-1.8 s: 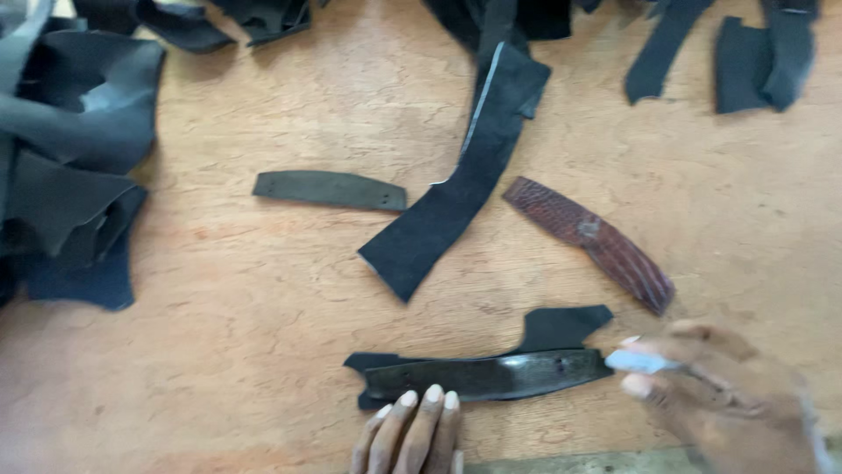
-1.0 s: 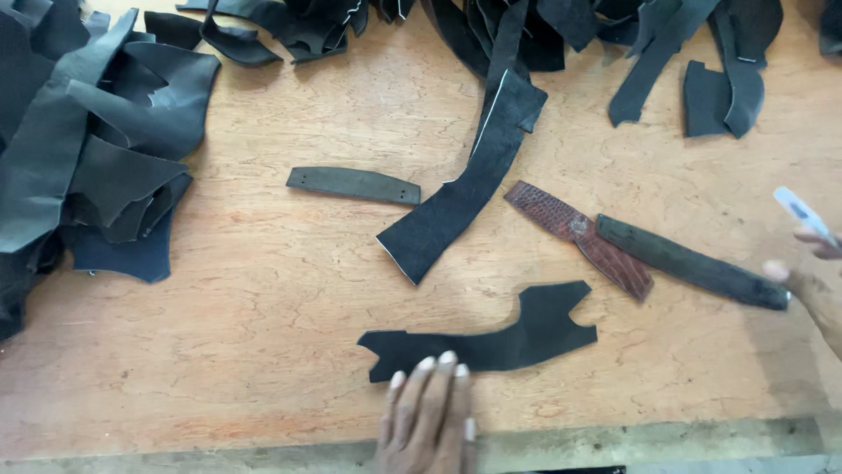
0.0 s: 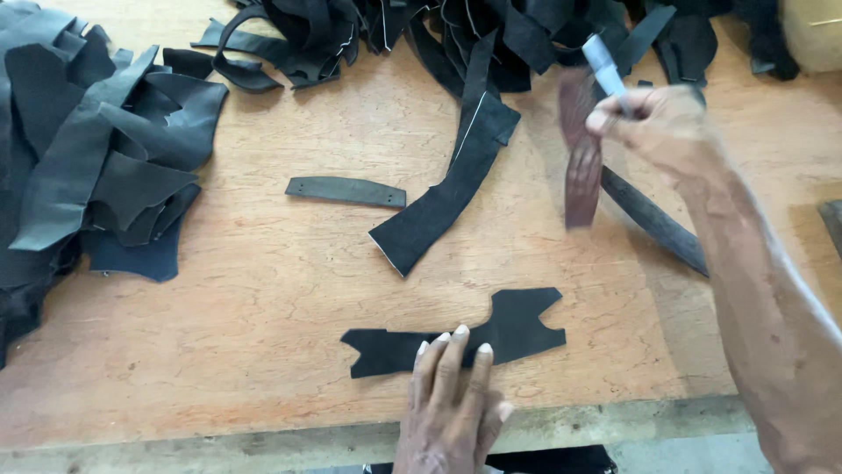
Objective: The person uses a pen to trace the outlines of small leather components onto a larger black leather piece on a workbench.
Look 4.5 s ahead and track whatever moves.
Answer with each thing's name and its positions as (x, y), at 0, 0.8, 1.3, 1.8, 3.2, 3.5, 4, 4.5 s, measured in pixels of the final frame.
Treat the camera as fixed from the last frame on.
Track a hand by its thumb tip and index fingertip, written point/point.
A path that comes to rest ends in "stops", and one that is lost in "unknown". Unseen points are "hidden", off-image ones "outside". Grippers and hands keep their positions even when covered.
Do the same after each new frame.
pen with translucent cap: (613, 86) (521, 298) (705, 193) (698, 268) (561, 351) (555, 358) (554, 360) (548, 359)
black leather piece with notched ends: (467, 345) (485, 346) (485, 346) (485, 346) (485, 346) (494, 335) (496, 346) (496, 346)
short olive leather template: (346, 191) (346, 191) (346, 191) (324, 175) (464, 363) (467, 365) (463, 362) (454, 365)
brown crocodile-pattern leather template: (581, 145) (483, 336) (618, 216) (606, 209) stops
left hand: (512, 402)/(485, 349) (410, 354)/(404, 326) (353, 193)/(350, 143) (306, 218)/(280, 193) (380, 370)/(375, 340) (414, 399)/(412, 373) (454, 430)/(450, 389) (436, 439)/(427, 400)
right hand: (594, 122)/(597, 117) (529, 328)/(533, 321) (688, 223)/(687, 213) (676, 295)/(677, 273) (551, 371)/(532, 340) (550, 374)/(531, 341) (555, 375)/(533, 341) (552, 374)/(526, 346)

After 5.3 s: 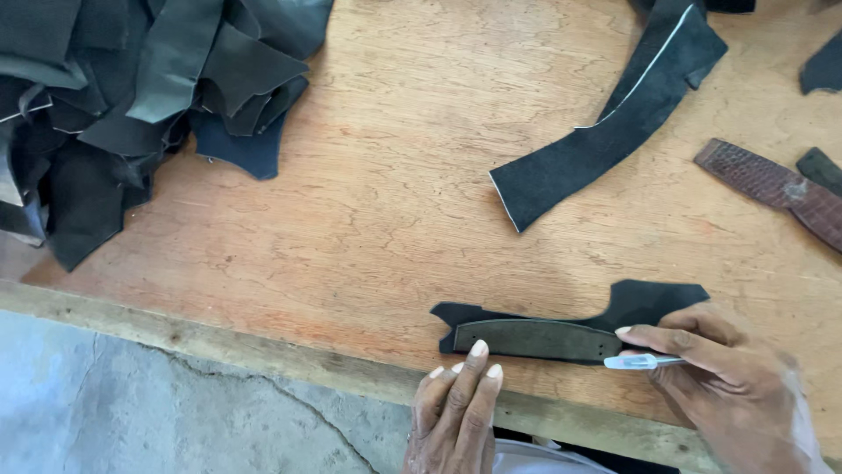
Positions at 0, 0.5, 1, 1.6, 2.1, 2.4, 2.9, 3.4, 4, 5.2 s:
pen with translucent cap: (658, 362) (661, 361) (655, 360) (671, 356) (722, 290) (498, 289) (482, 289) (501, 288) (685, 306) (631, 416)
short olive leather template: (537, 340) (537, 340) (532, 335) (536, 332) (531, 313) stops
left hand: (488, 403)/(491, 370) (490, 400)/(489, 369) (505, 404)/(499, 359) (565, 416)/(546, 341) (604, 436)/(592, 341) (605, 436)/(580, 342) (611, 428)/(594, 347) (601, 427)/(578, 340) (596, 420)/(597, 335) (547, 360)/(566, 354)
right hand: (652, 375)/(629, 331) (656, 383)/(630, 333) (642, 368)/(627, 325) (668, 369)/(649, 329) (605, 320)/(584, 307) (469, 337)/(470, 313) (457, 326)/(451, 308) (463, 320)/(459, 305) (627, 326)/(621, 305) (551, 397)/(553, 373)

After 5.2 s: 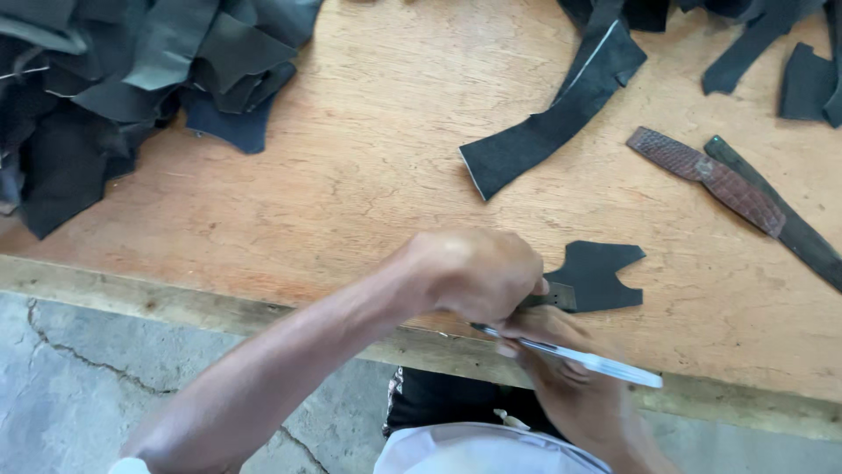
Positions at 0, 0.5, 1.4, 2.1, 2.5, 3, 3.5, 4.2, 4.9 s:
pen with translucent cap: (568, 354) (503, 348) (657, 339) (652, 244) (809, 280) (780, 279) (721, 273) (765, 281) (793, 295)
black leather piece with notched ends: (592, 276) (592, 276) (592, 276) (592, 276) (592, 276) (657, 313) outside hidden hidden
wide black leather strip: (563, 121) (563, 121) (563, 121) (563, 121) (563, 121) (563, 121) (563, 121) (627, 137) (575, 330)
short olive leather template: (553, 296) (553, 296) (553, 296) (567, 241) (720, 254) (707, 250) (668, 249) (711, 251) (735, 262)
left hand: (498, 314)/(515, 314) (475, 299)/(529, 296) (480, 297)/(551, 296) (359, 259)/(366, 231) (432, 271)/(438, 245) (568, 318)/(583, 288) outside (564, 161)/(626, 142) (487, 293)/(541, 265)
right hand: (504, 349)/(504, 326) (453, 335)/(454, 314) (601, 337)/(592, 315) (628, 274)/(629, 272) (773, 291)/(775, 292) (766, 304)/(777, 307) (722, 277)/(729, 276) (763, 298)/(777, 289) (790, 312)/(799, 308)

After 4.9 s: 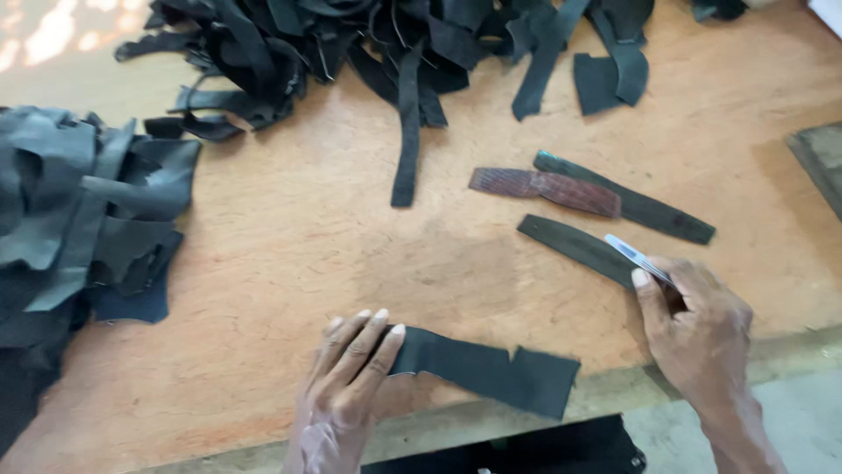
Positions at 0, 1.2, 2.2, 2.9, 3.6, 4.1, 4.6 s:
pen with translucent cap: (642, 262) (649, 273) (655, 268) (593, 175) (637, 134) (508, 276) (608, 143)
wide black leather strip: (467, 366) (472, 357) (478, 335) stops
short olive leather template: (585, 250) (554, 266) (557, 262) (535, 264) stops
brown crocodile-pattern leather template: (543, 187) (543, 187) (543, 187) (546, 184) (573, 135) (461, 314) (474, 219)
left hand: (379, 362)/(402, 323) (475, 396)/(491, 368) (558, 435)/(536, 361) (562, 439)/(538, 355) (554, 434)/(531, 353) (548, 421)/(527, 351) (551, 430)/(532, 356)
right hand: (645, 278)/(653, 271) (618, 273)/(622, 253) (625, 270)/(626, 252) (578, 221)/(607, 186) (630, 170)/(641, 167) (510, 305)/(520, 300) (604, 192)/(625, 167)

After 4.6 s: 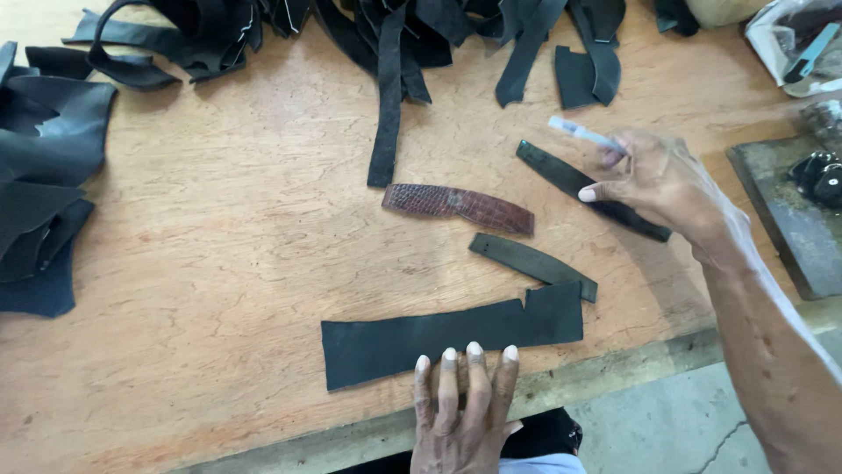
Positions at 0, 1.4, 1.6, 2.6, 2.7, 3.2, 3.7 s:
pen with translucent cap: (592, 137) (580, 253) (580, 283) (557, 326) (558, 323) (557, 321) (575, 341)
long dark glossy leather template: (589, 191) (474, 321) (460, 335) (428, 336) (427, 328) (413, 332) (411, 341)
left hand: (521, 424)/(509, 354) (376, 348)/(377, 341) (369, 358)/(365, 354) (429, 421)/(409, 370) (412, 418)/(386, 369) (437, 427)/(420, 375) (445, 429)/(427, 373)
right hand: (585, 187)/(605, 163) (555, 307)/(551, 290) (551, 323)/(554, 309) (539, 353)/(529, 317) (538, 351)/(528, 315) (531, 349)/(523, 314) (544, 358)/(536, 323)

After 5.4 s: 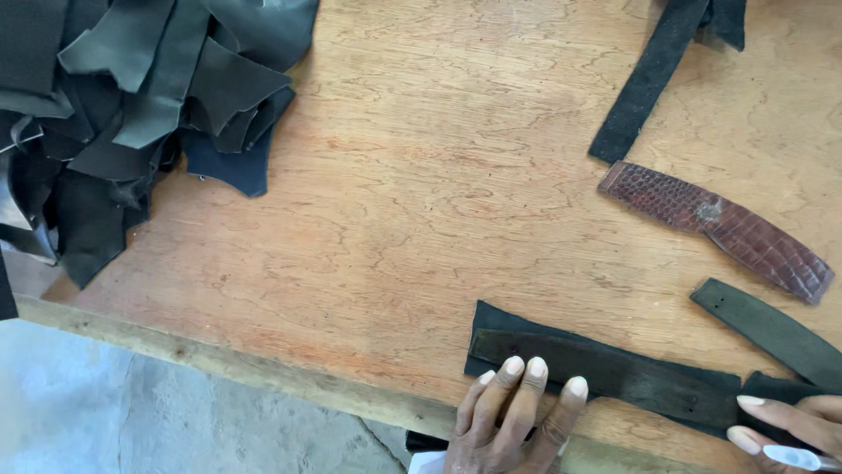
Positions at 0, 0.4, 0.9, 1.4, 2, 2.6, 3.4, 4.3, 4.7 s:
pen with translucent cap: hidden (790, 446) outside (539, 307) (504, 303) (512, 307) (512, 313) (616, 320) (823, 397)
long dark glossy leather template: (605, 371) (605, 366) (714, 415) stops
left hand: (566, 429)/(578, 389) (596, 441)/(596, 385) (600, 459)/(602, 378) (617, 470)/(614, 378) (634, 466)/(626, 371) (630, 462)/(634, 371) (631, 458)/(635, 377) (618, 459)/(642, 375) (619, 469)/(662, 373)

